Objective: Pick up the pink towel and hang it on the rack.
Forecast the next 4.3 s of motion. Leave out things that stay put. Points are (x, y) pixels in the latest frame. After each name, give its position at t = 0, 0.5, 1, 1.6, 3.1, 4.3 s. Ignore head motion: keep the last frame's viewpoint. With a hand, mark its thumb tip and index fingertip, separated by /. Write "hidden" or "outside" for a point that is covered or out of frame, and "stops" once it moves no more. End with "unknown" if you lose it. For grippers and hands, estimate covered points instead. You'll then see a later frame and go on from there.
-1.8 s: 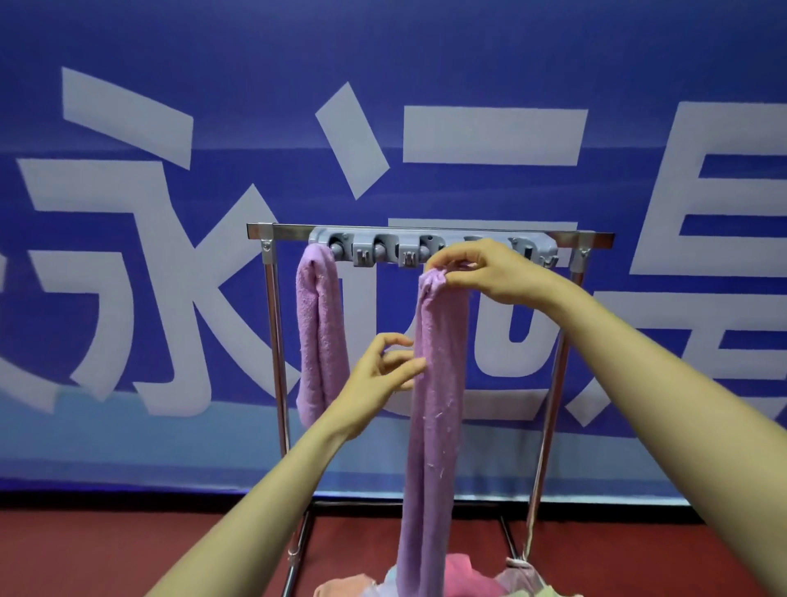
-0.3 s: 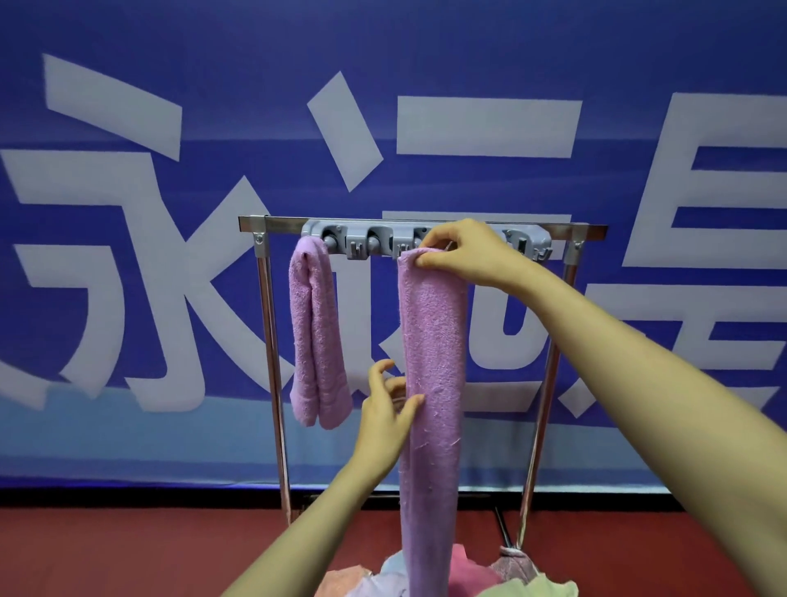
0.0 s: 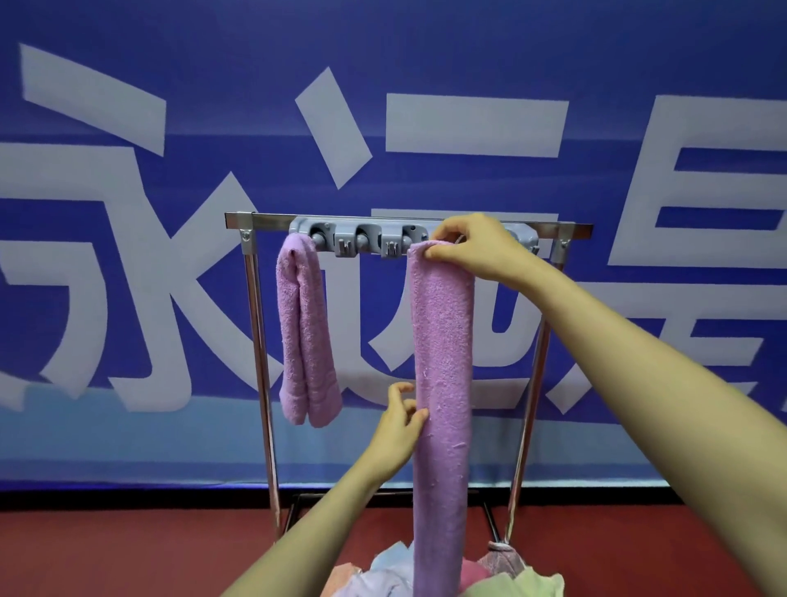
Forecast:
purplish-pink towel: (441, 431) (449, 432) (427, 431) (439, 432) (407, 416) (428, 432)
left hand: (423, 409)/(418, 394) (430, 406)/(424, 382) (408, 402)/(399, 396) (427, 417)/(412, 398) (389, 344)/(392, 317) (400, 320)/(403, 303)
right hand: (424, 246)/(425, 247) (448, 257)/(442, 255) (441, 256)/(435, 257) (435, 256)/(430, 256) (441, 312)/(439, 315) (448, 315)/(452, 292)

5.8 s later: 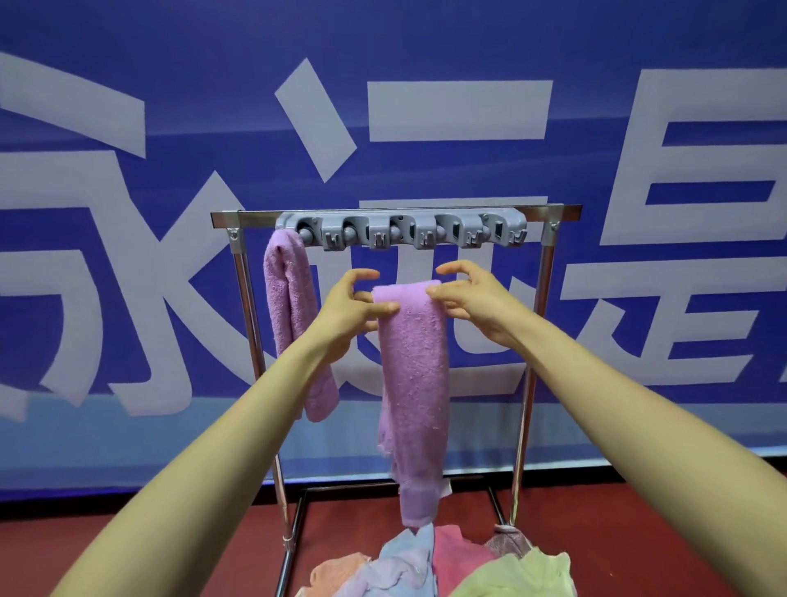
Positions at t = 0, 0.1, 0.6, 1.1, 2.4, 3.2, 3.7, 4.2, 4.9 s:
purplish-pink towel: (414, 394) (412, 400) (408, 416) (397, 407) (361, 419) (349, 403) (334, 387) (268, 348) (275, 326)
left hand: (397, 308)/(382, 279) (395, 302)/(374, 279) (397, 306)/(376, 290) (384, 316)/(388, 301) (358, 329)/(352, 320) (359, 327)/(366, 320) (334, 314)/(340, 298) (271, 243)/(278, 236) (268, 229)/(268, 225)
right hand: (428, 294)/(433, 276) (425, 305)/(430, 289) (425, 308)/(429, 294) (406, 321)/(420, 328) (357, 318)/(358, 318) (368, 315)/(369, 315) (354, 294)/(351, 303) (317, 249)/(307, 242) (312, 230)/(304, 228)

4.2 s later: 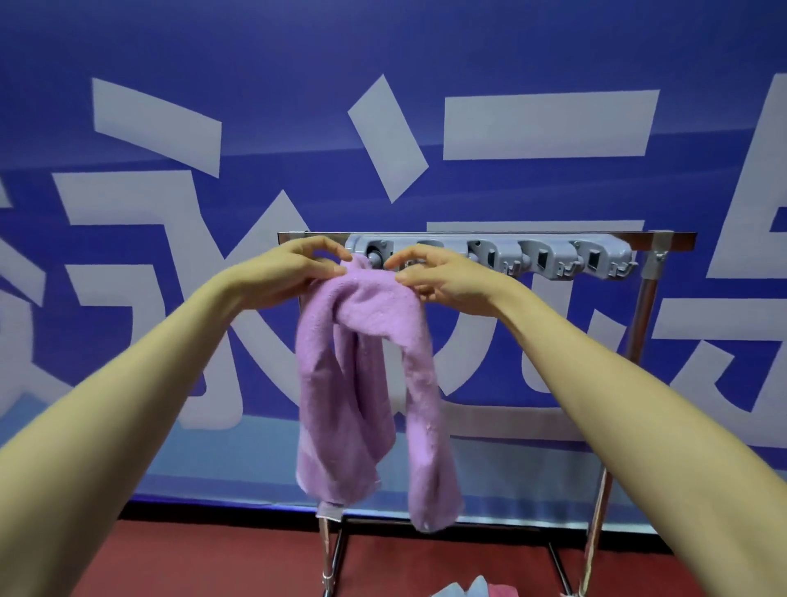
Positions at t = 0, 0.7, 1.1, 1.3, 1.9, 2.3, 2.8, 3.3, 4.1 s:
purplish-pink towel: (326, 375) (330, 348) (328, 354) (325, 351) (336, 358) (330, 356) (339, 355) (382, 360) (379, 427)
left hand: (345, 271)/(353, 263) (336, 252)/(337, 248) (343, 257)/(348, 258) (345, 254)/(348, 257) (344, 300)/(336, 279) (328, 276)/(327, 275) (353, 304)/(335, 283) (339, 314)/(328, 289) outside/(436, 561)
right hand: (394, 278)/(382, 270) (382, 254)/(373, 252) (380, 255)/(374, 249) (380, 259)/(373, 248) (364, 267)/(360, 261) (383, 265)/(377, 264) (369, 305)/(377, 292) (368, 308)/(378, 296) outside/(503, 569)

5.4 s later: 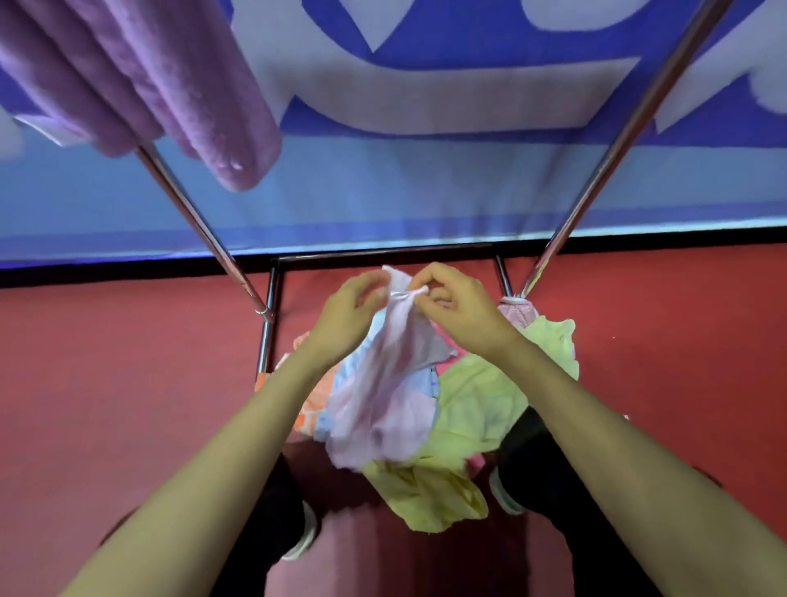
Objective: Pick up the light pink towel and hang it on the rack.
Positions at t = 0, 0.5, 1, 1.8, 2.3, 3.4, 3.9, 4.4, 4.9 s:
light pink towel: (384, 382) (397, 371) (382, 345) (388, 376) (379, 358) (389, 371) (388, 373) (434, 406) hidden
left hand: (381, 293)/(388, 273) (404, 304)/(386, 303) (321, 233)/(326, 235) (407, 292)/(409, 289) (353, 261)/(356, 260) (406, 299)/(402, 282) (361, 293)/(362, 281) outside unknown
right hand: (421, 298)/(410, 295) (444, 287)/(439, 268) (439, 314)/(449, 318) (411, 297)/(418, 297) (448, 278)/(440, 272) (413, 300)/(421, 296) (465, 290)/(469, 262) outside unknown

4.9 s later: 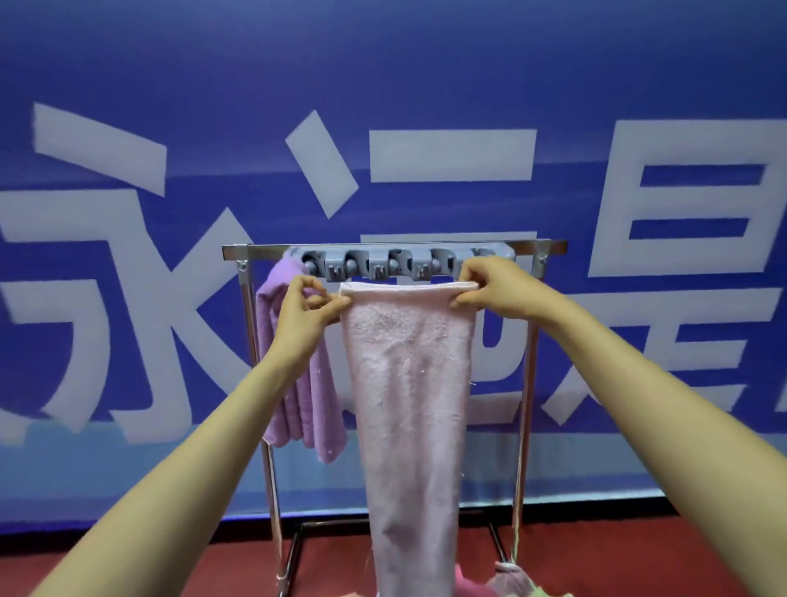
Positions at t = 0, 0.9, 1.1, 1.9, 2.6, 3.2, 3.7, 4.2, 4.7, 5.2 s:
light pink towel: (412, 437) (413, 422) (410, 421) (417, 431) (418, 439) (418, 440) (428, 447) (419, 443) (415, 439) (432, 441)
left hand: (347, 298)/(328, 291) (369, 292)/(376, 288) (405, 291)/(376, 282) (396, 321)/(383, 308) (401, 324)/(388, 312) (404, 323)/(384, 305) (421, 393)/(417, 393) (423, 339)/(417, 333) (394, 327)/(375, 312) (411, 371)/(408, 366)
right hand: (448, 304)/(463, 296) (438, 295)/(425, 288) (444, 302)/(425, 299) (398, 303)/(414, 298) (433, 319)/(443, 293) (414, 309)/(410, 309) (439, 297)/(437, 297) (460, 354)/(452, 380) (427, 340)/(425, 338) (437, 321)/(431, 319)

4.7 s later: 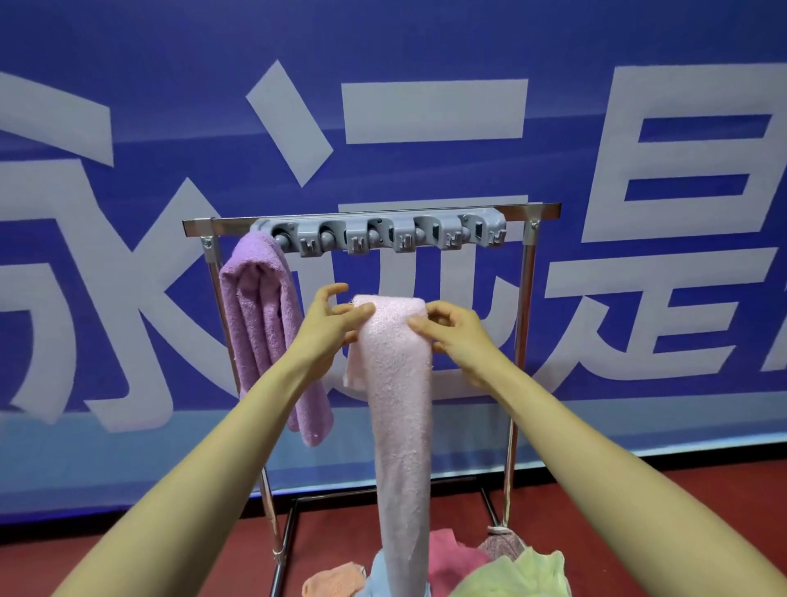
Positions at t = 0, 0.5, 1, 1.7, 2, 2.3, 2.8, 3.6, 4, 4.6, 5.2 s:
light pink towel: (400, 425) (417, 427) (392, 443) (393, 444) (400, 452) (398, 445) (388, 446) (385, 442) (384, 440) (376, 437) (372, 447)
left hand: (374, 306)/(353, 289) (393, 354)/(390, 347) (375, 368)/(366, 340) (364, 337)/(356, 309) (371, 352)/(370, 338) (372, 351)/(376, 330) (368, 361)/(359, 317) (374, 355)/(364, 313) (374, 353)/(363, 313) (364, 342)/(357, 324) (360, 357)/(376, 331)
right hand: (411, 319)/(408, 316) (421, 297)/(414, 296) (410, 326)/(414, 321) (409, 343)/(407, 328) (413, 334)/(410, 325) (422, 347)/(415, 332) (402, 344)/(397, 325) (403, 343)/(410, 317) (399, 340)/(409, 319) (393, 346)/(392, 325) (378, 359)/(403, 373)

